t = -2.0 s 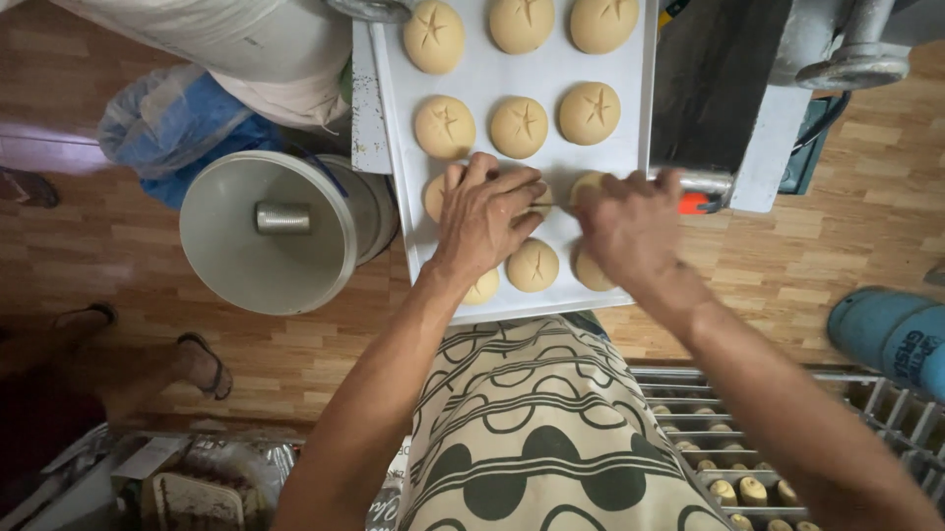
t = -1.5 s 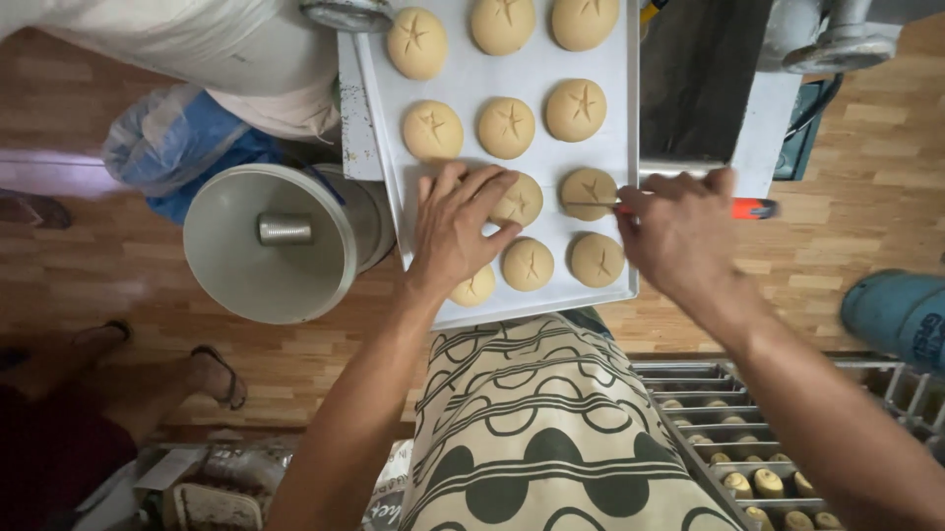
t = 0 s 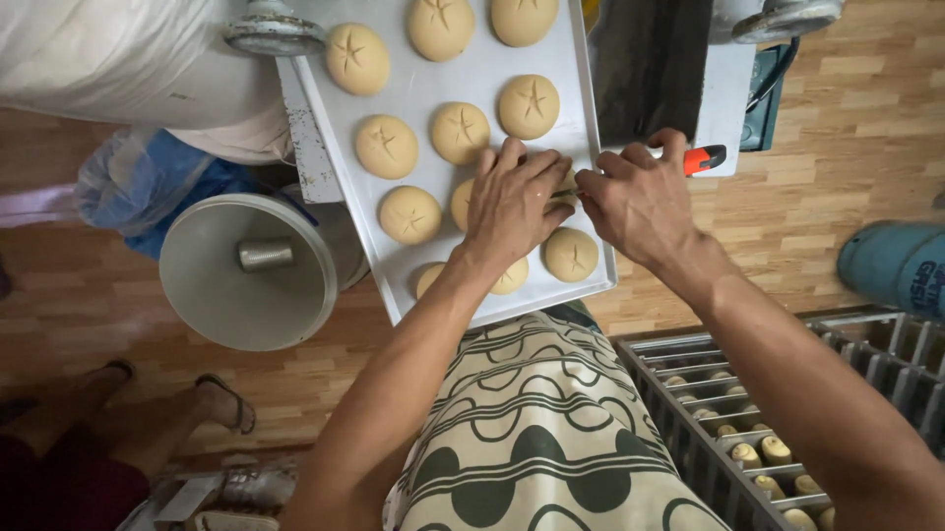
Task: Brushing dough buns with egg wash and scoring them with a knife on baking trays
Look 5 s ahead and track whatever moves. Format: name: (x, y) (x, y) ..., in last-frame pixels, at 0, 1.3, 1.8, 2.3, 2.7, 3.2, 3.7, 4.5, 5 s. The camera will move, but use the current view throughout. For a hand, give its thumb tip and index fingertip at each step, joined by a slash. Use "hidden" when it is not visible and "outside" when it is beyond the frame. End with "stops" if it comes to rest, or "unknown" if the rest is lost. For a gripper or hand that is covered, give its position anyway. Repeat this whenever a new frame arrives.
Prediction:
knife with orange and black handle: (642, 173) (687, 239) (650, 261) (651, 252) (791, 234) (695, 267) (686, 258) (689, 277) (570, 256)
left hand: (571, 209)/(569, 164) (542, 252)/(543, 214) (584, 287)/(587, 243) (591, 278)/(588, 246) (575, 287)/(574, 242) (552, 300)/(553, 263) (516, 301)/(510, 271) (449, 314)/(433, 286) (526, 301)/(514, 268)
right hand: (586, 187)/(591, 187) (647, 244)/(644, 235) (608, 274)/(612, 269) (611, 261)/(613, 259) (731, 231)/(734, 223) (656, 273)/(656, 261) (649, 264)/(650, 254) (630, 280)/(636, 273) (537, 275)/(542, 269)

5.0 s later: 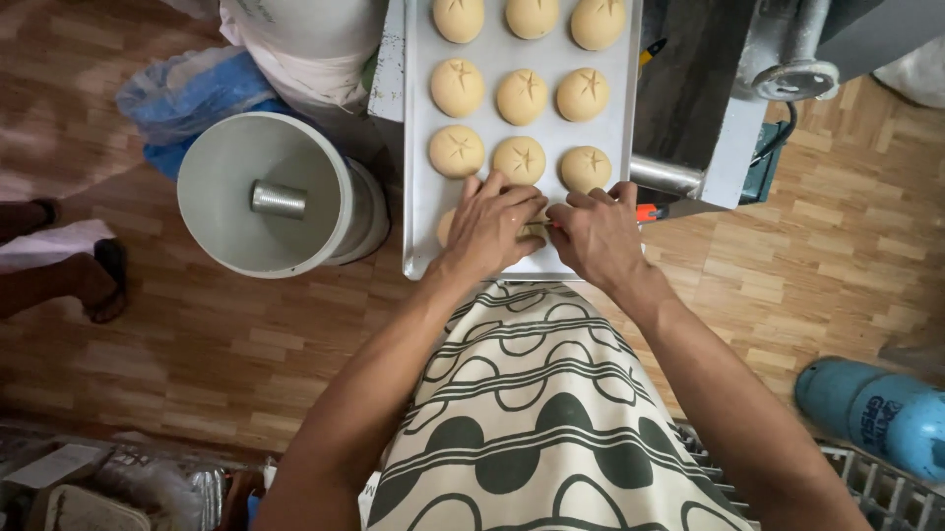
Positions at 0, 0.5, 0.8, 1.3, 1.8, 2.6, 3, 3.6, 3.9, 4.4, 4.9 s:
knife with orange and black handle: (591, 218) (590, 218) (680, 208) (621, 222) (595, 227) (567, 225) (529, 225) (565, 224) (625, 222) (551, 226) (551, 228)
left hand: (544, 243)/(542, 209) (544, 240)/(540, 216) (532, 246)/(536, 206) (471, 231)/(464, 186) (466, 256)/(470, 201) (473, 259)/(473, 209) (480, 251)/(480, 216) (476, 244)/(481, 219) (469, 253)/(470, 204) (453, 251)/(455, 212) (453, 253)/(456, 217)
right hand: (556, 231)/(562, 227) (555, 230)/(561, 226) (641, 218)/(643, 211) (588, 224)/(589, 225) (556, 235)/(559, 233) (532, 234)/(533, 227) (493, 234)/(497, 231) (528, 229)/(534, 228) (579, 224)/(578, 221) (517, 230)/(518, 230) (519, 231)/(521, 229)

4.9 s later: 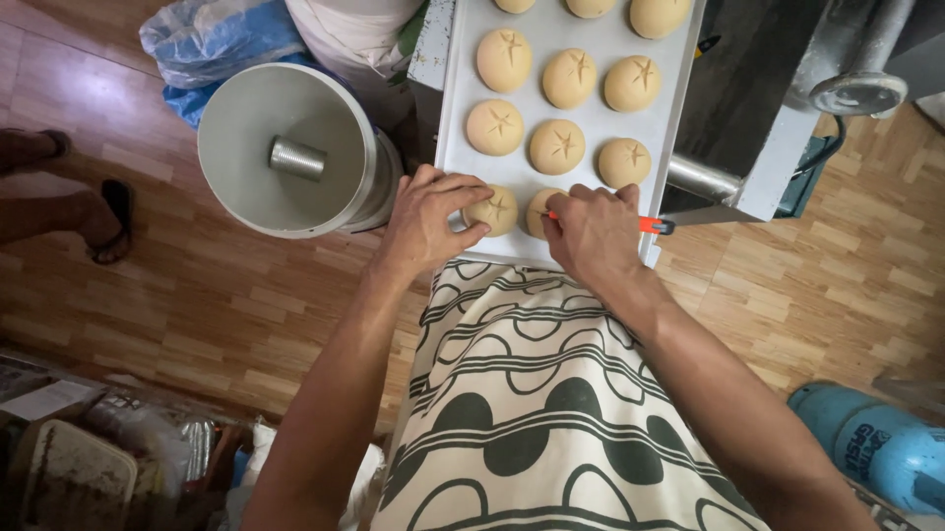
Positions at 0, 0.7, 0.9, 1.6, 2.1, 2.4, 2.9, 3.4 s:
knife with orange and black handle: (588, 218) (597, 224) (592, 222) (626, 217) (699, 306) (660, 332) (646, 237) (643, 148)
left hand: (484, 233)/(492, 196) (483, 232)/(491, 196) (485, 230)/(490, 197) (450, 197)/(426, 156) (445, 237)/(436, 260) (540, 211)/(534, 186) (569, 79)/(588, 46) (578, 68)/(594, 37)
right hand: (555, 218)/(556, 216) (565, 222)/(562, 218) (559, 219)/(557, 216) (596, 213)/(601, 204) (692, 269)/(690, 277) (656, 310)/(654, 300) (633, 217)/(634, 204) (633, 123)/(625, 127)

